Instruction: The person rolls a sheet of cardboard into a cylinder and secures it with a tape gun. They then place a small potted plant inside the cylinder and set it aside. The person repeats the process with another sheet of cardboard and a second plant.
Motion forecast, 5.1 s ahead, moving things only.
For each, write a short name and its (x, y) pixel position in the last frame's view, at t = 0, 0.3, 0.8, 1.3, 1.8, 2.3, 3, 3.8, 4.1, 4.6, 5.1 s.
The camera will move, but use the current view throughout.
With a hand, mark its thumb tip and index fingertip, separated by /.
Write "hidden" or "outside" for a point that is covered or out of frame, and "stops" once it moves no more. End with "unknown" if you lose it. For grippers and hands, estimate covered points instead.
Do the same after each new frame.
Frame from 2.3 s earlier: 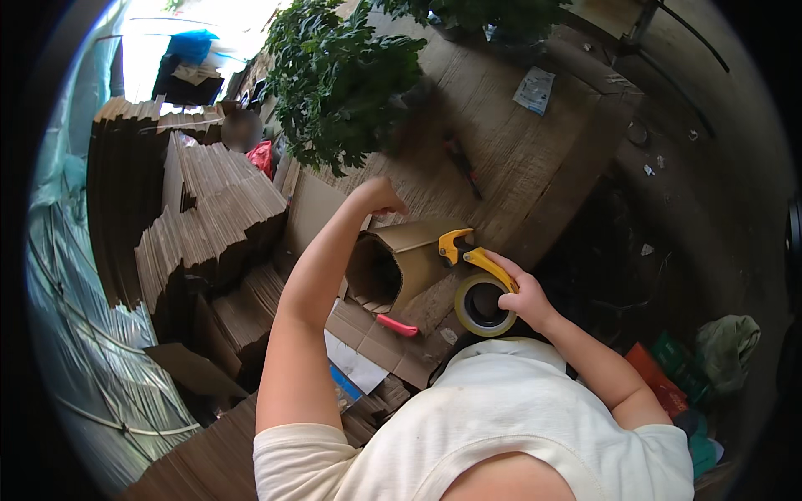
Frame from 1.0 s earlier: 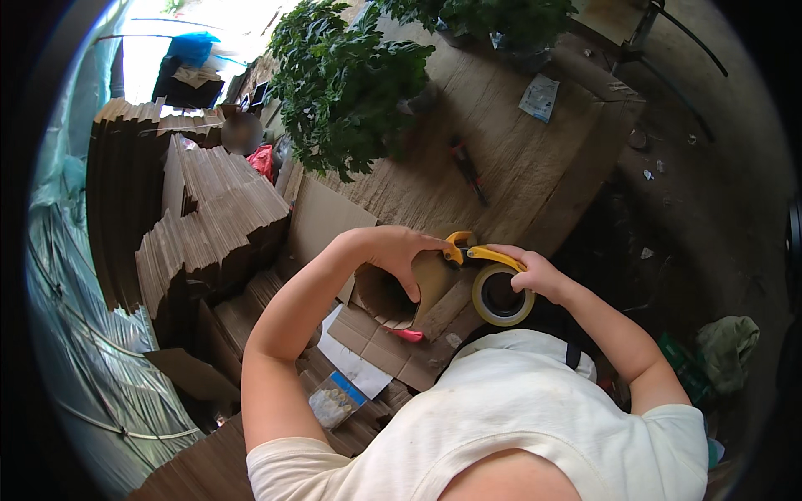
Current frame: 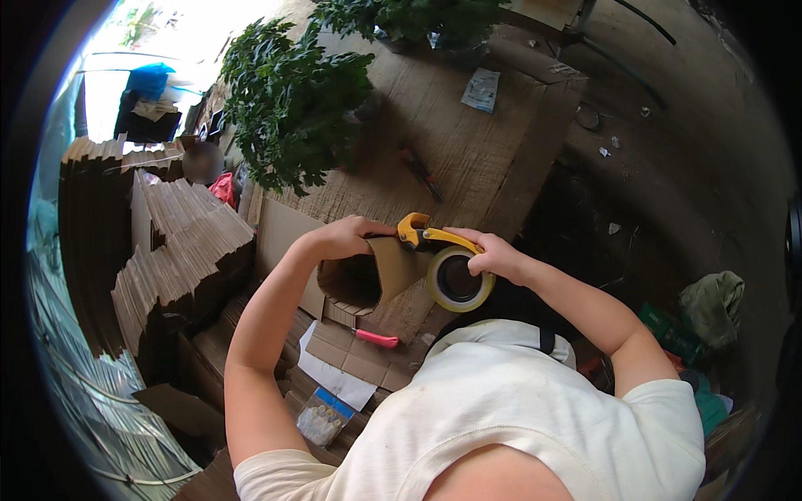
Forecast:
cardboard cylinder with plant inside: (370, 273) (378, 272) (368, 281) (369, 269) (361, 270) (355, 246) (347, 267) (352, 261) (351, 272) (331, 281) (350, 286)
yellow tape gun: (451, 263) (467, 290) (447, 251) (456, 288) (417, 227) (437, 285) (411, 235) (411, 295) (425, 289) (471, 208) (471, 208)
left hand: (369, 252)/(395, 231) (368, 252)/(392, 231) (351, 257)/(366, 237) (362, 236)/(389, 226) (338, 244)/(344, 226) (337, 210)/(351, 202) (337, 235)/(358, 214) (351, 230)/(362, 222) (333, 241)/(341, 234) (299, 269)/(288, 254) (341, 292)/(328, 268)
right hand: (474, 270)/(446, 232) (489, 297)/(457, 260) (467, 254)/(431, 229) (478, 302)/(458, 257) (432, 225)/(400, 207) (455, 298)/(438, 254) (428, 238)/(401, 221) (414, 287)/(385, 287) (434, 295)/(408, 277) (358, 266)/(356, 223) (369, 282)/(373, 253)

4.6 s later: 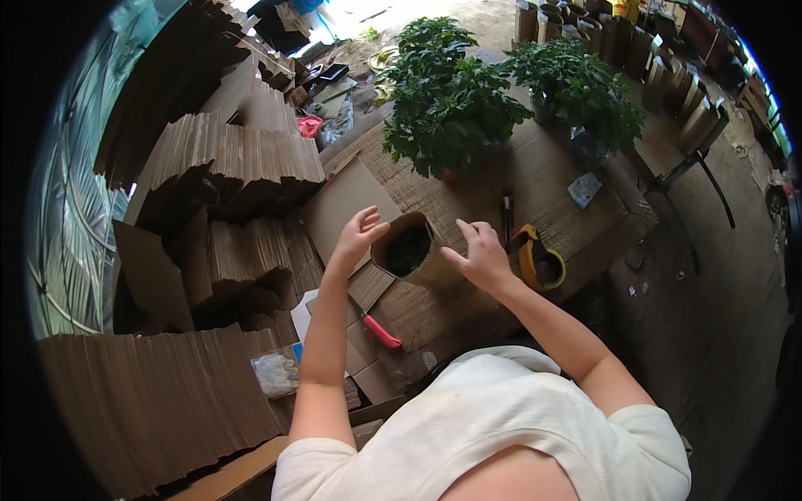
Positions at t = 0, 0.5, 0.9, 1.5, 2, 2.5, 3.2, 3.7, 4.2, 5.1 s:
cardboard cylinder with plant inside: (412, 250) (426, 264) (431, 272) (430, 277) (436, 273) (431, 270) (441, 277) (448, 261) (450, 265) (440, 270)
white paper label: (584, 189) (584, 189) (584, 189) (585, 199) (543, 217) (456, 248) (384, 266) (390, 279) (396, 281) (407, 274)
left hand: (386, 225)/(376, 208) (406, 266)/(406, 240) (390, 270)/(403, 260) (398, 308)/(385, 289) (402, 274)/(408, 247) (420, 297)/(398, 275) (422, 292)/(407, 273) (424, 289)/(407, 270) (411, 287)/(396, 268) (425, 267)/(430, 267)
right hand: (446, 251)/(463, 220) (444, 270)/(460, 251) (558, 233)/(562, 224) (575, 199)/(576, 197) (542, 216)/(539, 215) (463, 246)/(460, 237) (411, 261)/(392, 232) (408, 267)/(412, 259) (419, 273)/(419, 265) (435, 286)/(446, 284)

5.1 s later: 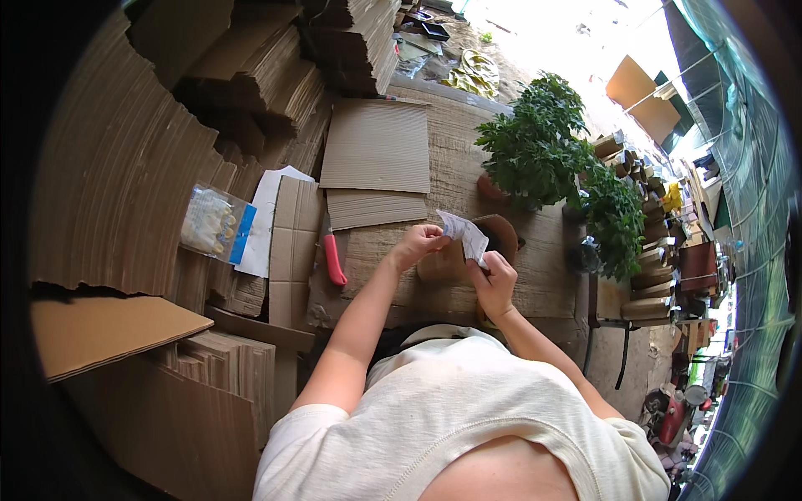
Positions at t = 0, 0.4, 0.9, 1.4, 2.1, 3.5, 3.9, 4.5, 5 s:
cardboard cylinder with plant inside: (469, 252) (469, 256) (466, 252) (469, 255) (488, 271) (660, 291) (645, 240) (647, 228) (645, 231)
white paper label: (464, 235) (460, 242) (455, 252) (460, 256) (460, 286) (660, 279) (645, 225) (649, 218) hidden
left hand: (450, 239)/(448, 241) (448, 251)/(445, 251) (442, 251)/(441, 245) (443, 259)/(443, 245) (412, 295)/(403, 271) (554, 314)/(546, 321) (538, 318)/(533, 324) (558, 329)/(557, 333) (583, 333)/(580, 335)
right hand: (473, 262)/(482, 267) (474, 272)/(481, 271) (473, 271)/(480, 269) (481, 278)/(486, 272) (516, 279)/(508, 271) (673, 300)/(673, 300) (658, 248)/(655, 246) (648, 234)/(646, 233) (596, 314)/(591, 311)

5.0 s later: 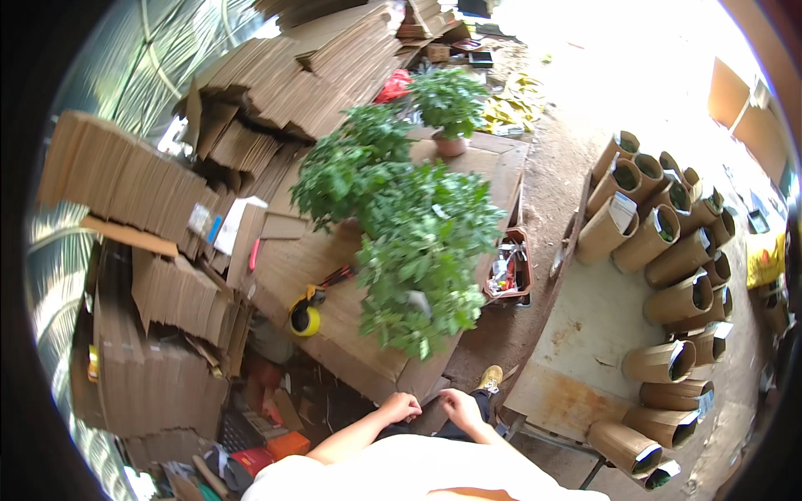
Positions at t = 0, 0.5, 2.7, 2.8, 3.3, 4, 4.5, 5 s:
yellow tape gun: (306, 313) (306, 313) (306, 313) (360, 329) (380, 333) (361, 322) hidden hidden
left hand: (421, 411)/(418, 413) (323, 406)/(323, 411) (221, 251)/(223, 248) (230, 257)/(232, 255) (241, 316)/(254, 322) (255, 344)/(264, 342) (242, 311)/(246, 304) (153, 316)/(145, 315)
right hand: (446, 400)/(443, 391) (388, 372)/(388, 364) (334, 340)/(341, 333) (353, 344)/(360, 339) (370, 356)/(375, 353) (358, 340)/(362, 338) (287, 291)/(287, 285) (176, 264)/(181, 255)

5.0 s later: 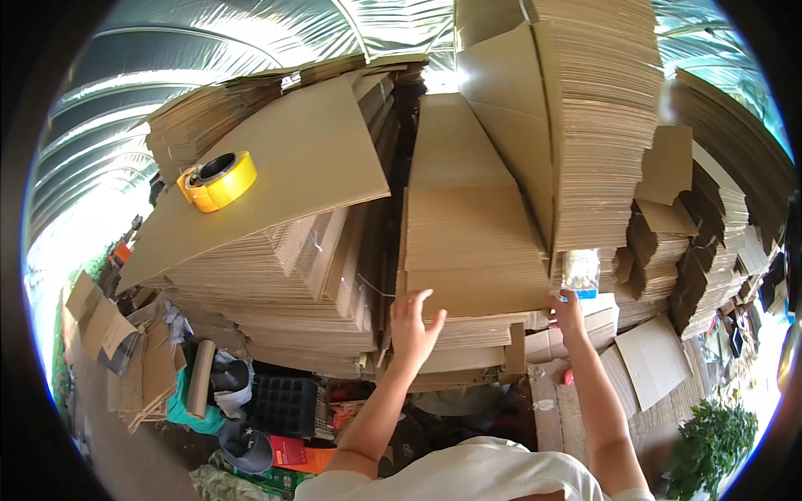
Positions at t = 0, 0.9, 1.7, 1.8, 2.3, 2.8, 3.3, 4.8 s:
notched cardboard sheet: (665, 163) (665, 163) (665, 163) (665, 163) (656, 153) (662, 161) (693, 193) (714, 236)
left hand: (446, 313)/(433, 293) (564, 355)/(573, 342) (659, 264)/(658, 265) (655, 228)/(654, 233) (641, 181)/(642, 181) (651, 190)/(653, 190) (657, 242)/(658, 241) (651, 297)/(663, 300)
right hand: (546, 300)/(554, 292) (572, 464)/(574, 461) (583, 467)/(587, 467) (585, 466)/(588, 466) (571, 456)/(575, 459) (585, 444)/(586, 444) (568, 444)/(569, 445) (703, 308)/(717, 295)

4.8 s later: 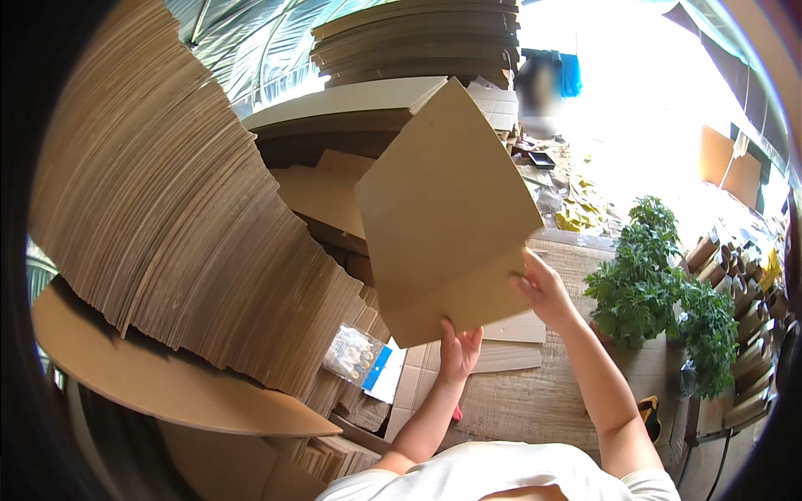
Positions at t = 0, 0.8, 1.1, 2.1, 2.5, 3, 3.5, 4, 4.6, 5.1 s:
notched cardboard sheet: (447, 215) (323, 183) (324, 194) (326, 202) (326, 202) (326, 202) hidden hidden hidden hidden
long cardboard sheet: (351, 99) (351, 99) (351, 99) (351, 99) (326, 103) (372, 132) (404, 227) (426, 286) (427, 303) (254, 236)
left hand: (437, 321)/(452, 303) (357, 178)/(367, 191) (398, 208)/(374, 196) (403, 208)/(379, 197) (405, 207)/(383, 198) (404, 219)/(390, 203) (461, 362)/(465, 361) (430, 469)/(406, 476) (441, 460)/(440, 450) (263, 454)/(217, 416)
right hand: (510, 283)/(513, 245) (489, 197)/(480, 175) (433, 132)/(427, 121) (411, 104)/(404, 88) (413, 97)/(412, 95) (479, 195)/(465, 177) (521, 368)/(510, 355) (520, 404)/(527, 397) (574, 419)/(588, 392) (610, 421)/(617, 410)

